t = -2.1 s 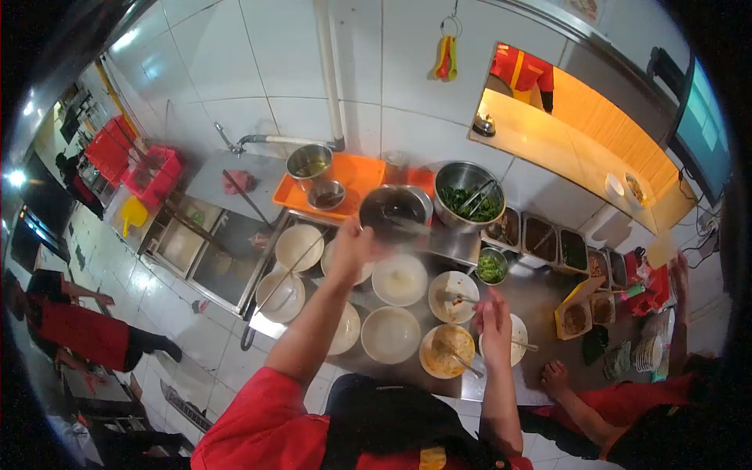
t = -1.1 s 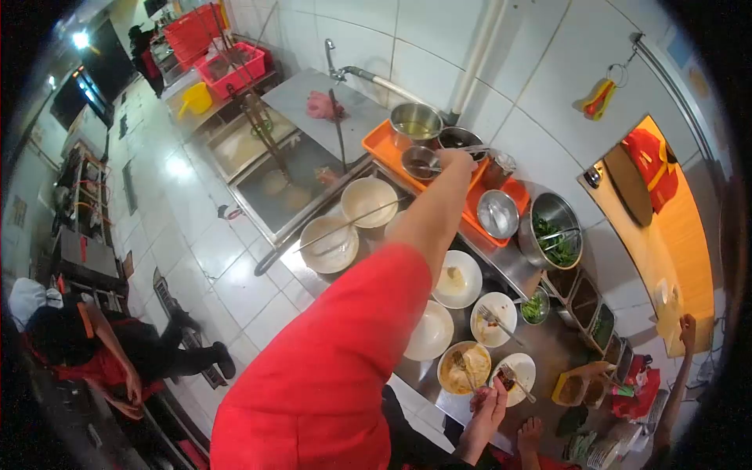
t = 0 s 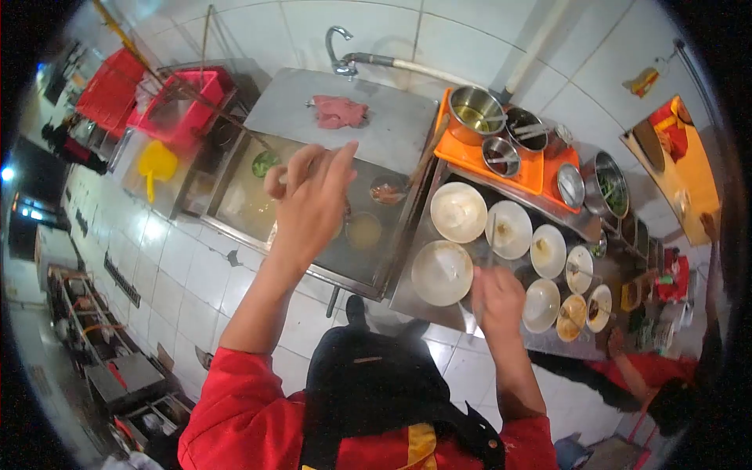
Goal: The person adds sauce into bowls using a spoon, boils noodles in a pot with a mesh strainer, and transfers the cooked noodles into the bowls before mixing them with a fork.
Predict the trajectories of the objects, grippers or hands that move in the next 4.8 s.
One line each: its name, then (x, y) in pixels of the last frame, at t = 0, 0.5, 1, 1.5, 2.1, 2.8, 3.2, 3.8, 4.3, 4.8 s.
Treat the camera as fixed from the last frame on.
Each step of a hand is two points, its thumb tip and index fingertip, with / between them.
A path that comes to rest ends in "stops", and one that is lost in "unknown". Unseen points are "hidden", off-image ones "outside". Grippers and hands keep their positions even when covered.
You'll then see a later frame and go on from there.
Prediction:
long metal chopsticks: (490, 253) hidden hidden hidden hidden (429, 349) (435, 364) (434, 355) (438, 370) (455, 381)
mesh noodle strainer with wooden handle: (335, 209) (354, 224) (351, 241) (345, 241) (343, 241) (327, 253) (326, 246) (313, 255) (330, 246) (318, 265)
portion of yellow noodles: (364, 230) (364, 230) (369, 235) (364, 238) (364, 240) (358, 238) (359, 238) (348, 239) (360, 244) (360, 263)
left hand: (348, 178)/(353, 149) (374, 205)/(363, 222) (351, 237)/(340, 252) (343, 235)/(340, 248) (337, 228)/(338, 245) (319, 280)/(315, 285) (308, 270)/(312, 279) (305, 270)/(307, 275) (325, 255)/(314, 269) (300, 304)/(294, 311)
right hand: (476, 277)/(479, 279) (378, 283)/(381, 278) (372, 279)/(375, 273) (369, 280)/(369, 269) (365, 281)/(365, 274) (418, 345)/(416, 343) (432, 366)/(430, 363) (437, 377)/(434, 373) (440, 381)/(438, 380) (457, 390)/(454, 386)

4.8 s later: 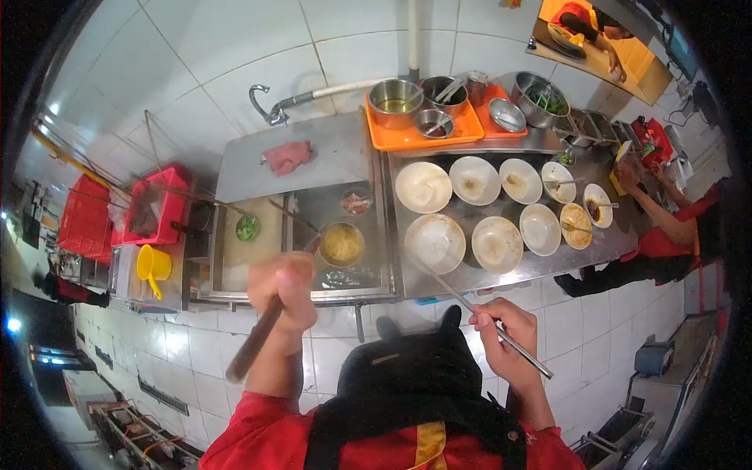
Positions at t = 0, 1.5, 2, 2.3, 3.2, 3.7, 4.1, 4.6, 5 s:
long metal chopsticks: (483, 317) (461, 308) (601, 318) hidden hidden hidden hidden (649, 224) (654, 271)
mesh noodle strainer with wooden handle: (309, 261) (342, 258) (544, 276) (637, 271) (614, 232) (607, 230) (628, 223) (629, 236) (553, 250)
portion of yellow noodles: (342, 244) (378, 252) (553, 243) (652, 240) (612, 209) (603, 210) stops
left hand: (289, 264)/(295, 290) (303, 275)/(306, 289) (564, 335)/(504, 329) (640, 320)/(630, 310) (579, 314)/(588, 303) (543, 315)/(553, 301) (597, 311)/(609, 300) (657, 314)/(668, 308) (576, 236)/(575, 220)
right hand: (481, 315)/(477, 312) (454, 321)/(446, 311) (605, 337)/(577, 316) (616, 292)/(602, 293) (615, 245)/(609, 251) (608, 240)/(602, 245) (631, 234)/(624, 238) (630, 234)/(621, 239) (647, 242)/(628, 245)

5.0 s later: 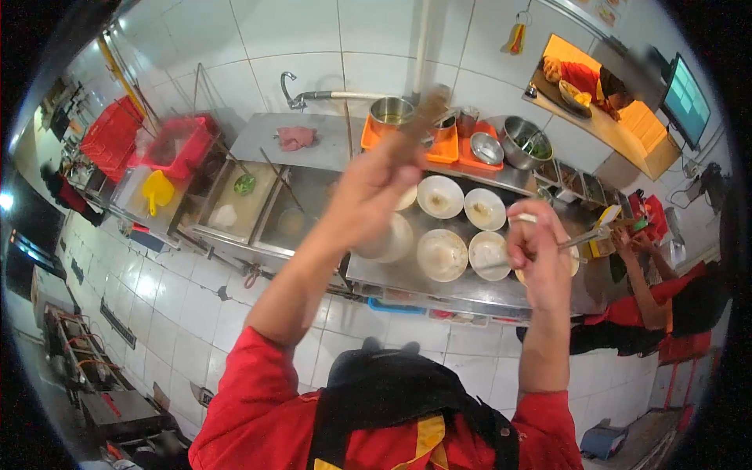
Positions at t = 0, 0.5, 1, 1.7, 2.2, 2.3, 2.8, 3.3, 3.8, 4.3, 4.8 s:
long metal chopsticks: (543, 251) (439, 266) (370, 273) (379, 318) (377, 314) (378, 311) (369, 305) (362, 303) (358, 302) (369, 293) (375, 295)
mesh noodle strainer with wooden handle: (394, 176) (363, 247) (368, 311) (400, 345) (395, 338) (395, 336) (387, 330) (379, 330) (376, 328) (386, 320) (392, 319)
left hand: (416, 171)/(419, 161) (349, 242)/(345, 215) (357, 279)/(356, 280) (382, 316)/(375, 313) (378, 313)/(374, 312) (378, 310)/(375, 310) (369, 303)/(366, 302) (357, 303)/(358, 302) (355, 302)/(355, 302) (366, 294)/(362, 292) (374, 294)/(365, 294)
right hand: (529, 216)/(508, 219) (389, 252)/(391, 200) (572, 245)/(573, 236) (588, 253)/(588, 255) (587, 257)/(588, 258) (580, 260)/(580, 262) (597, 255)/(597, 256) (590, 259)/(589, 261) (584, 260)/(583, 263) (576, 263)/(576, 264) (594, 255)/(597, 257)

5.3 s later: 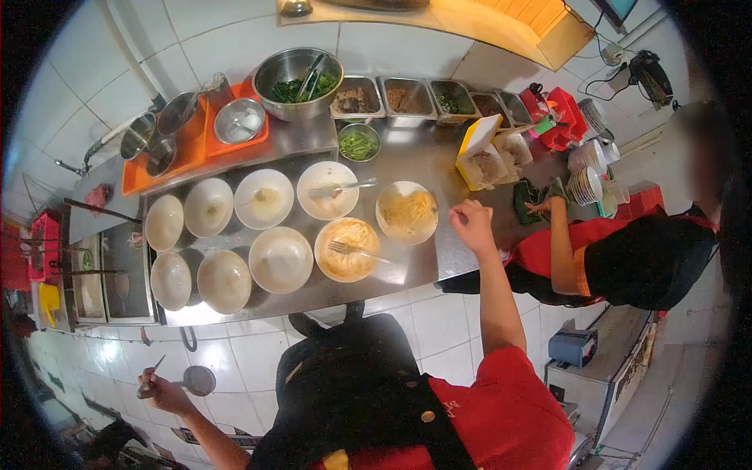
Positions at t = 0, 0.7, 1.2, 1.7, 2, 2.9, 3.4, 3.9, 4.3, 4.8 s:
metal fork: (437, 210) (441, 218) (443, 205) (427, 217) (447, 201) (435, 220) (433, 213) (425, 210) (435, 207) (424, 200)
right hand: (453, 214)/(455, 214) (457, 218)/(458, 218) (449, 213)/(449, 217) (429, 218)/(432, 218) (455, 209)/(456, 210) (450, 217)/(452, 217) (436, 215)/(437, 216) (438, 210)/(442, 212) (440, 210)/(438, 209) (435, 199)/(436, 200)

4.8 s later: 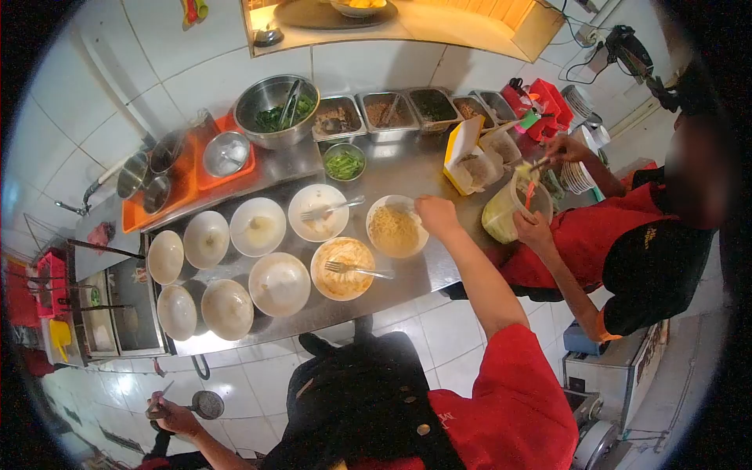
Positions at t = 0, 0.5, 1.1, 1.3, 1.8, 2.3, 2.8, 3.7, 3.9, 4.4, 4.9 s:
metal fork: (414, 211) (432, 223) (425, 226) (432, 220) (407, 234) (428, 217) (432, 225) (434, 227) (441, 221) (439, 219) (424, 229)
right hand: (425, 209)/(426, 210) (443, 221)/(441, 219) (427, 228)/(430, 227) (442, 222)/(445, 223) (415, 237)/(416, 238) (447, 222)/(450, 226) (441, 229)/(440, 230) (445, 227)/(445, 227) (449, 225)/(447, 225) (441, 221)/(440, 220) (436, 231)/(438, 233)

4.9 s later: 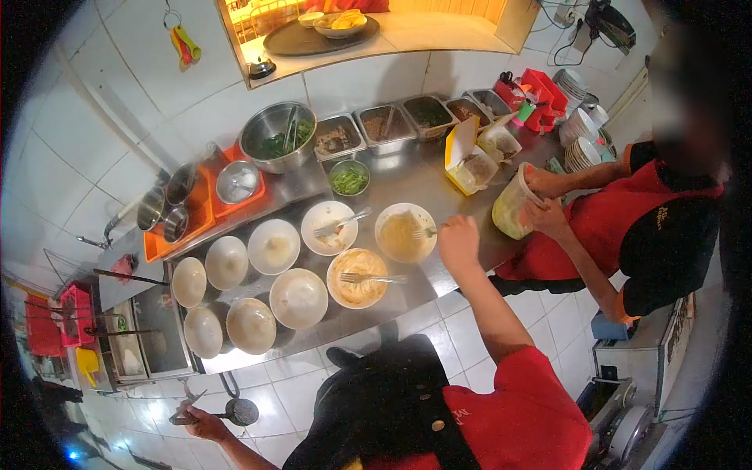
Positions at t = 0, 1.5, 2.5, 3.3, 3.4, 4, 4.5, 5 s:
right hand: (441, 233)/(444, 234) (442, 222)/(446, 224) (424, 231)/(428, 235) (438, 243)/(439, 245) (446, 238)/(447, 239) (434, 233)/(436, 234) (449, 232)/(451, 233) (443, 227)/(442, 226)

